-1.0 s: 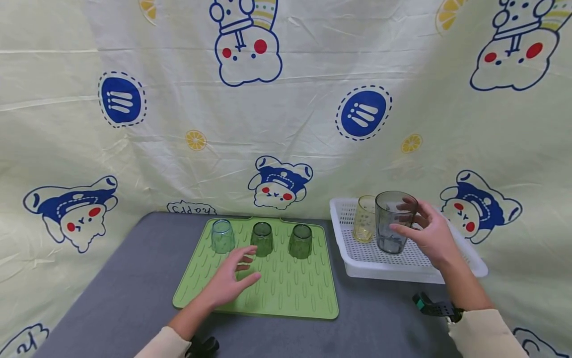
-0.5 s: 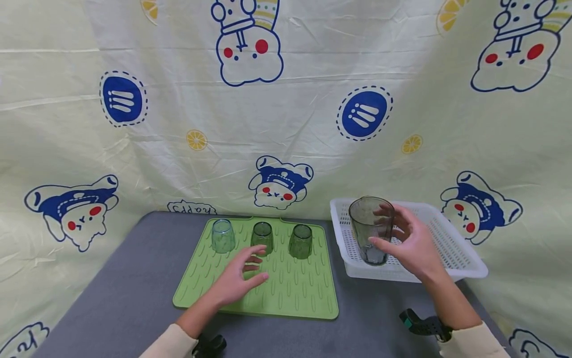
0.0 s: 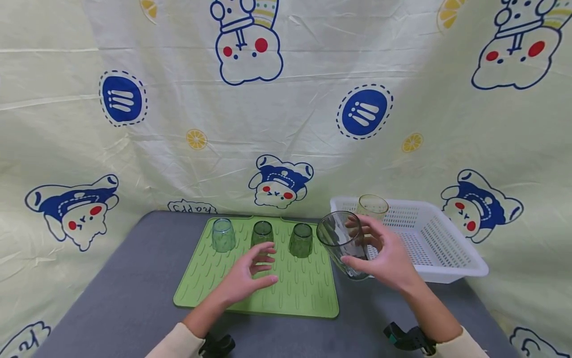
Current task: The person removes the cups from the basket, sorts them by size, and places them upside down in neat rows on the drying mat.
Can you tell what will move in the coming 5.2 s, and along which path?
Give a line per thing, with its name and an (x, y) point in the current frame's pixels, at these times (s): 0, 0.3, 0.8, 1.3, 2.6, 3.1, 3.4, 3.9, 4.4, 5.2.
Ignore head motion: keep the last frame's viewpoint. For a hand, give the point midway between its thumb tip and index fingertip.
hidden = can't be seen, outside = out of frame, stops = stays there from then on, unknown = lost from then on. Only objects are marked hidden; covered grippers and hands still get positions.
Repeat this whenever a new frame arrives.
tall smoky gray glass: (345, 245) (333, 252) (316, 261) (308, 269) (307, 270) (300, 270) (297, 271) (291, 267) (278, 260) (268, 251)
left hand: (288, 257) (294, 260) (299, 259) (303, 261) (292, 263) (282, 265) (280, 265) (274, 259) (256, 266) (219, 270)
right hand: (354, 236) (341, 245) (323, 259) (314, 268) (322, 262) (326, 265) (325, 267) (320, 263) (308, 254) (296, 243)

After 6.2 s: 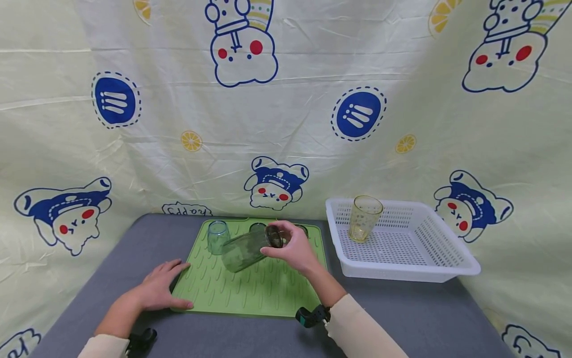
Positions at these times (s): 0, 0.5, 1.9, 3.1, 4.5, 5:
tall smoky gray glass: (252, 248) (243, 249) (234, 257) stops
right hand: (275, 235) (264, 234) (241, 239) (241, 241) (245, 247) (268, 251)

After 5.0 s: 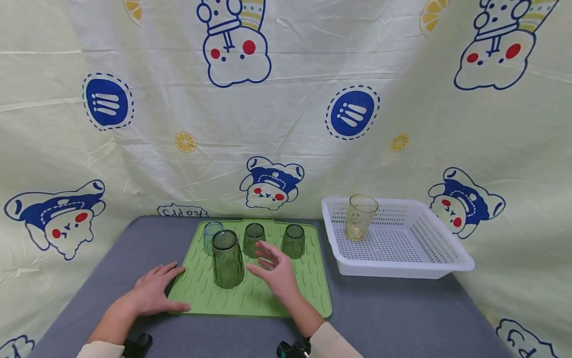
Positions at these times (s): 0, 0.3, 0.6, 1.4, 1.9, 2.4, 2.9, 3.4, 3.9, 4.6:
right hand: (264, 251) (278, 254) (293, 257) (329, 256) (358, 231) (368, 208) (370, 201) (373, 198) (376, 203) (372, 209)

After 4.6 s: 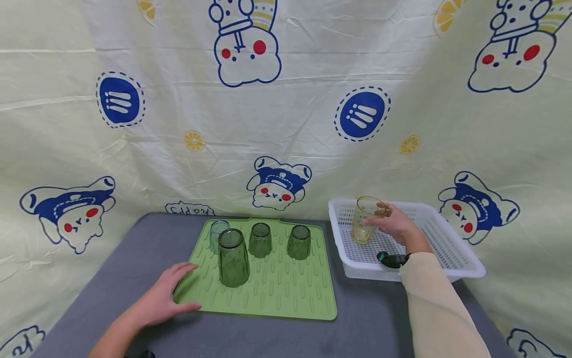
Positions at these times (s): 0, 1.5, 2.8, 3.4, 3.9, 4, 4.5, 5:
tall yellow glass: (366, 220) (368, 218) (355, 231) (339, 242) (320, 262) (318, 265) (311, 275) (311, 273)
left hand: (212, 282) (268, 293) (294, 269) (299, 264) (304, 263) (304, 263) (312, 266) (310, 268)
right hand: (379, 212) (378, 207) (360, 220) (345, 235) (325, 261) (323, 263) (319, 272) (317, 272)

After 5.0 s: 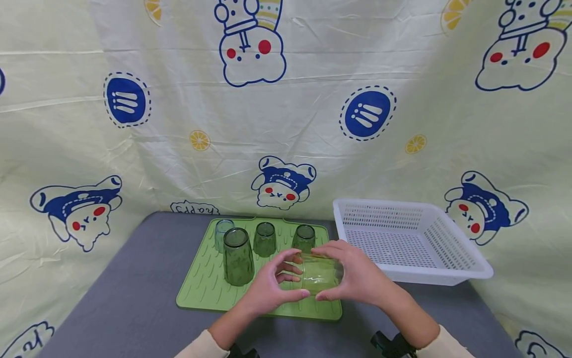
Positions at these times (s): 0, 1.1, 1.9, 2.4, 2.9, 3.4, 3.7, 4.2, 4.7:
tall yellow glass: (316, 272) (315, 274) (311, 277) (313, 268) (314, 261) (315, 258) stops
left hand: (315, 267) (296, 270) (289, 271) (275, 278) (253, 286) (226, 278) (221, 277) (217, 278) unknown
right hand: (322, 272) (340, 270) (335, 274) (339, 266) (339, 259) (337, 254) (337, 253) (334, 249) (329, 248)

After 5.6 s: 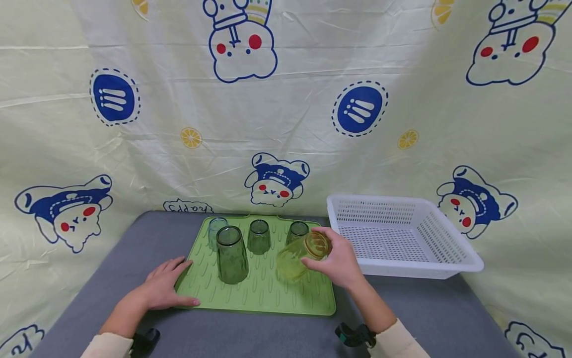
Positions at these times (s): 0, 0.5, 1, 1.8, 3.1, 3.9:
right hand: (316, 243) (311, 243) (307, 242) stops

